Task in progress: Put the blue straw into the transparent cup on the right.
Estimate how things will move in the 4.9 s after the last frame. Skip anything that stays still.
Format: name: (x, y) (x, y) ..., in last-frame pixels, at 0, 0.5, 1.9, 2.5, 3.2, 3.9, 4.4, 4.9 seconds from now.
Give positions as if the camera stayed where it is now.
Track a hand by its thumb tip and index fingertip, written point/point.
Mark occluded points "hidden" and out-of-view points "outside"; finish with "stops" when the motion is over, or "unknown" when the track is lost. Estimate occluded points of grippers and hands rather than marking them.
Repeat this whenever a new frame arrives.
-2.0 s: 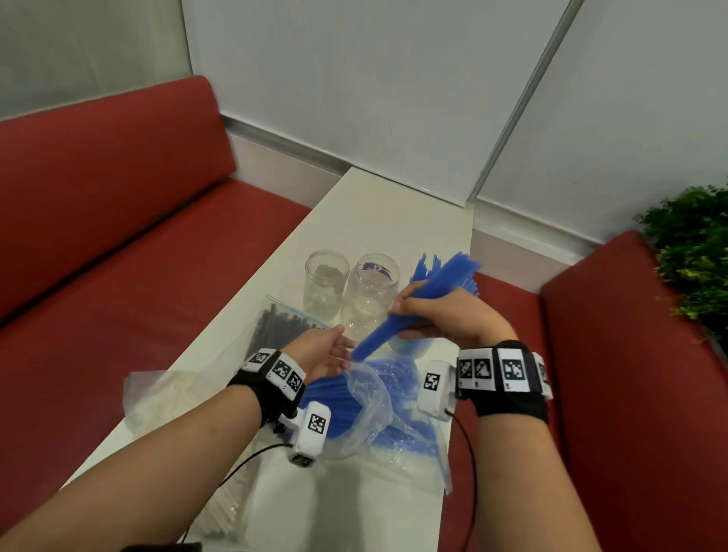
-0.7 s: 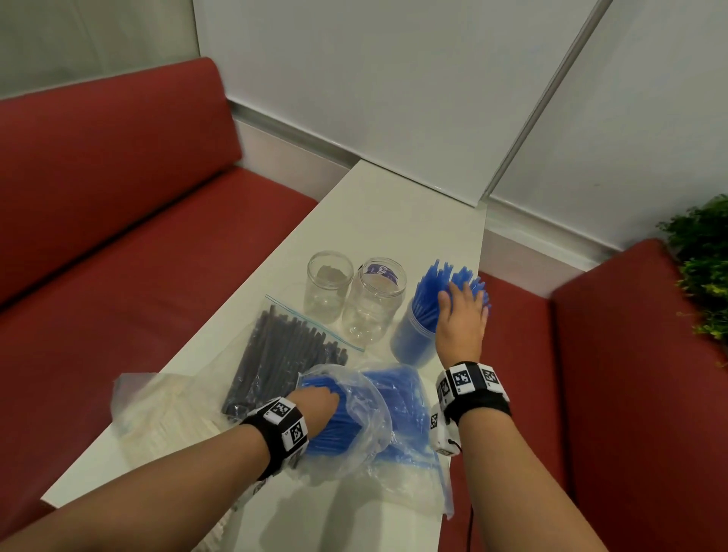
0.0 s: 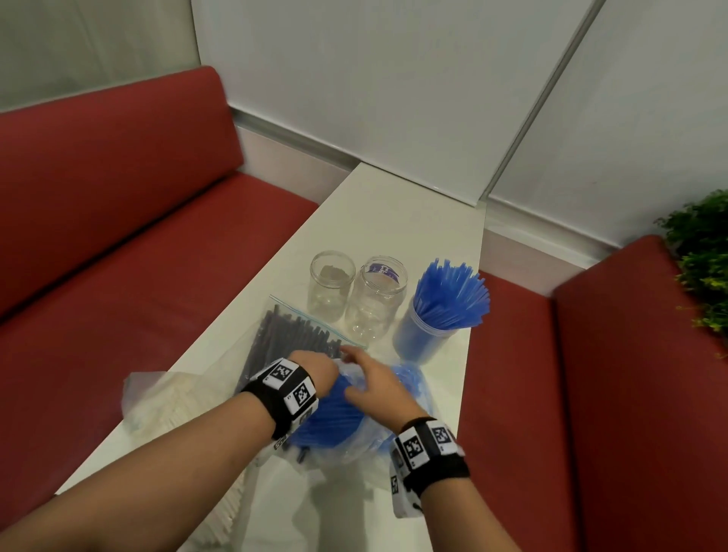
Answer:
bundle of blue straws: hidden (355, 349) (383, 334) (408, 338) (460, 304) hidden hidden hidden
clear plastic bag of blue straws: (358, 415) (364, 437) (364, 437) (364, 437) (382, 413) (382, 409) (376, 414) (375, 423)
left hand: (326, 382)/(323, 374) (401, 319)/(383, 319) (343, 355)/(342, 368) (344, 355)/(347, 375) (338, 419)/(349, 381) (332, 404)/(338, 393) (326, 390)/(328, 385) (336, 380)/(333, 373)
right hand: (348, 388)/(337, 349) (335, 347)/(338, 360) (387, 309)/(388, 312) (402, 326)/(405, 323) (445, 303)/(447, 303) (453, 289)/(463, 276) (428, 303)/(438, 272) (336, 394)/(339, 403)

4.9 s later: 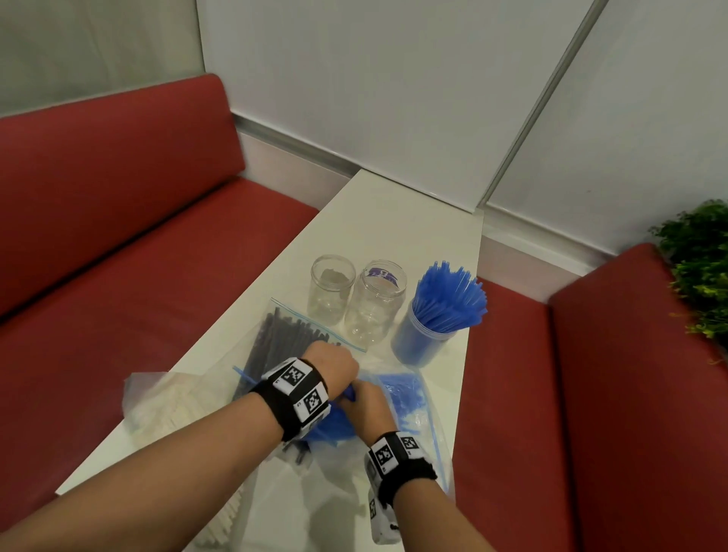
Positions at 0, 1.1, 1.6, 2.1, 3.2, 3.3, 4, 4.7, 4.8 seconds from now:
bundle of blue straws: (348, 394) (415, 289) (403, 298) (390, 343) (458, 294) (458, 290) hidden hidden hidden
clear plastic bag of blue straws: (375, 421) (371, 419) (371, 419) (371, 419) (380, 413) (377, 414) (368, 413) (347, 411) (347, 411)
left hand: (336, 381)/(334, 374) (373, 322)/(386, 344) (374, 323)/(380, 338) (345, 356)/(344, 363) (334, 397)/(342, 386) (333, 396)/(341, 384) (339, 385)/(338, 381) (423, 243)/(392, 249) (393, 188)/(371, 203)
right hand: (336, 395)/(339, 404) (391, 258)/(400, 283) (370, 280)/(377, 296) (399, 328)/(401, 328) (456, 278)/(471, 269) (462, 274)/(467, 264) (359, 387)/(347, 358) (342, 353)/(352, 373) (344, 344)/(355, 363)

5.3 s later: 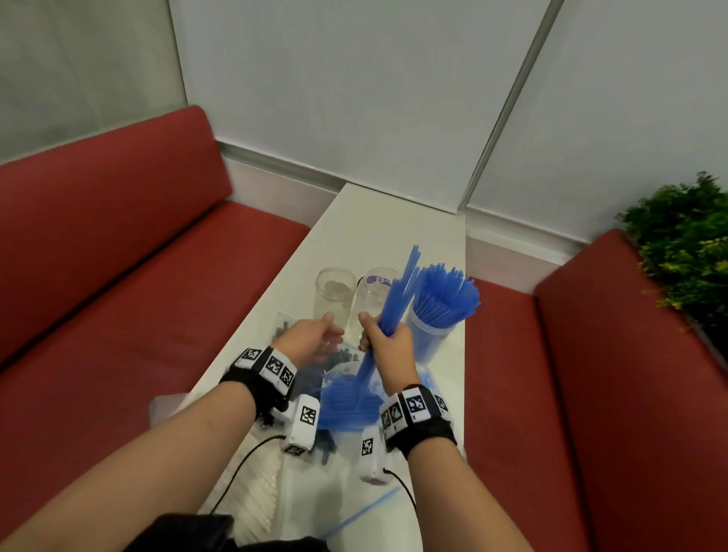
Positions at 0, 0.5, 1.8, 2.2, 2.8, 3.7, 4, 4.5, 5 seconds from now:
bundle of blue straws: (390, 316) (391, 279) (462, 290) (451, 297) (444, 292) hidden hidden hidden hidden
clear plastic bag of blue straws: (364, 410) (364, 410) (395, 411) stops
single blue straw: (362, 512) (362, 512) (362, 512) (362, 512) (362, 512) (366, 462) (313, 386) (283, 386) hidden
left hand: (333, 313)/(345, 334) (348, 346)/(363, 363) (375, 413)/(361, 426) (370, 450)/(366, 452) (356, 517)/(350, 495) (372, 488)/(368, 486) (329, 426)/(335, 418) (339, 397)/(328, 397) (349, 435)/(349, 429)
right hand: (362, 314)/(366, 332) (356, 268)/(360, 288) (452, 283)/(456, 282) (444, 289)/(447, 288) (425, 290)/(436, 284) (433, 290)/(436, 275) (428, 279)/(446, 259) (434, 277)/(449, 261) (434, 330)/(430, 313)

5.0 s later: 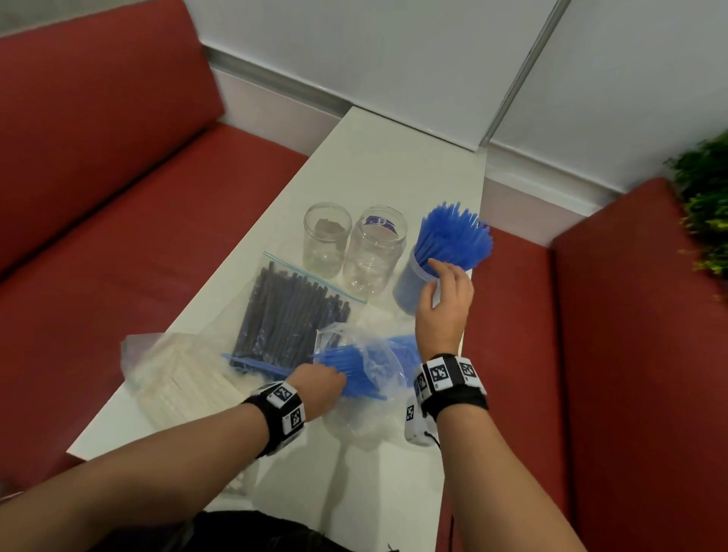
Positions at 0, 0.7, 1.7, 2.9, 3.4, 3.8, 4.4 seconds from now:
bundle of blue straws: (307, 374) (332, 308) (339, 268) (364, 259) (381, 286) (402, 256) (381, 275)
left hand: (331, 389)/(332, 382) (326, 334)/(316, 309) (347, 240)/(343, 259) (395, 280)/(365, 284) (414, 319)/(385, 306) (350, 261)/(363, 292) (352, 312)/(350, 321)
right hand: (434, 284)/(432, 264) (322, 331)/(338, 337) (328, 294)/(324, 271) (448, 148)/(431, 137) (395, 212)/(392, 227) (452, 169)/(452, 189) (381, 224)/(385, 238)

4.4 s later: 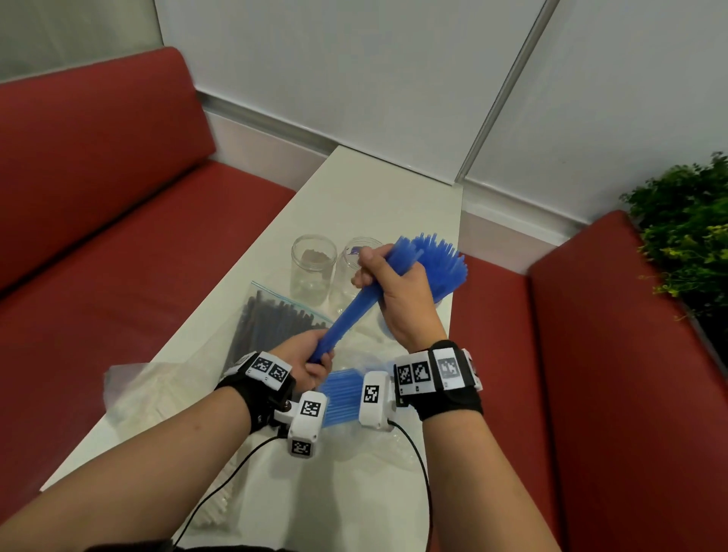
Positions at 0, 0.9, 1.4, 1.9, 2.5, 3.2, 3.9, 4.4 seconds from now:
bundle of blue straws: (364, 300) (452, 256) (431, 275) (427, 271) hidden hidden hidden hidden
bundle of blue straws: hidden hidden hidden hidden hidden (336, 329) (375, 283) (363, 287)
clear plastic bag of blue straws: (357, 404) (395, 393) (398, 388) (393, 388) (358, 396) (297, 389) stops
left hand: (338, 337)/(336, 346) (351, 409)/(362, 390) (337, 399)/(349, 385) (332, 383)/(335, 380) (318, 367)/(319, 364) (379, 285)/(361, 308) (339, 311)/(349, 332) (324, 310)/(323, 322)
right hand: (362, 253)/(366, 265) (442, 240)/(447, 245) (414, 272)/(419, 276) (413, 271)/(419, 264) (349, 338)/(336, 323) (316, 332)/(328, 345) (359, 238)/(379, 275) (354, 239)/(365, 270)

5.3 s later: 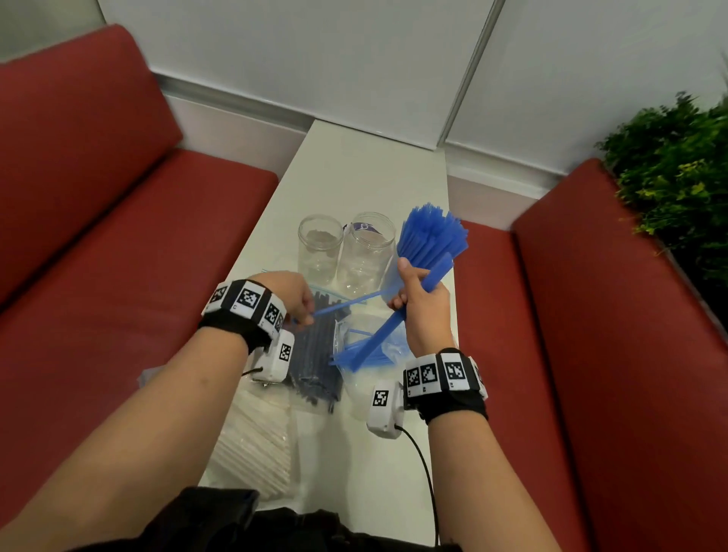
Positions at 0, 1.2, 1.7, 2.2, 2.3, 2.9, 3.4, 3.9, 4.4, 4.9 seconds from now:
bundle of blue straws: (400, 313) (404, 280) (409, 282) (417, 287) (419, 298) (457, 230) (436, 239) (446, 234) hidden hidden
clear plastic bag of blue straws: (370, 362) (370, 362) (370, 362) (370, 362) (370, 362) (436, 356) (427, 335) (423, 339) (407, 346) (401, 341)
left hand: (311, 322)/(309, 321) (362, 321)/(379, 340) (386, 323)/(394, 333) (382, 320)/(384, 333) (382, 322)/(382, 337) (375, 340)/(374, 343) (366, 364)/(371, 322) (361, 346)/(358, 345) (353, 341)/(340, 334) (339, 331)/(331, 324)
right hand: (400, 262)/(405, 280) (405, 237)/(399, 257) (403, 239)/(401, 262) (407, 259)/(413, 270) (413, 270)/(420, 277) (445, 222)/(451, 223) (419, 242)/(423, 245) (444, 215)/(446, 207) (424, 236)/(442, 216) (364, 315)/(352, 285)

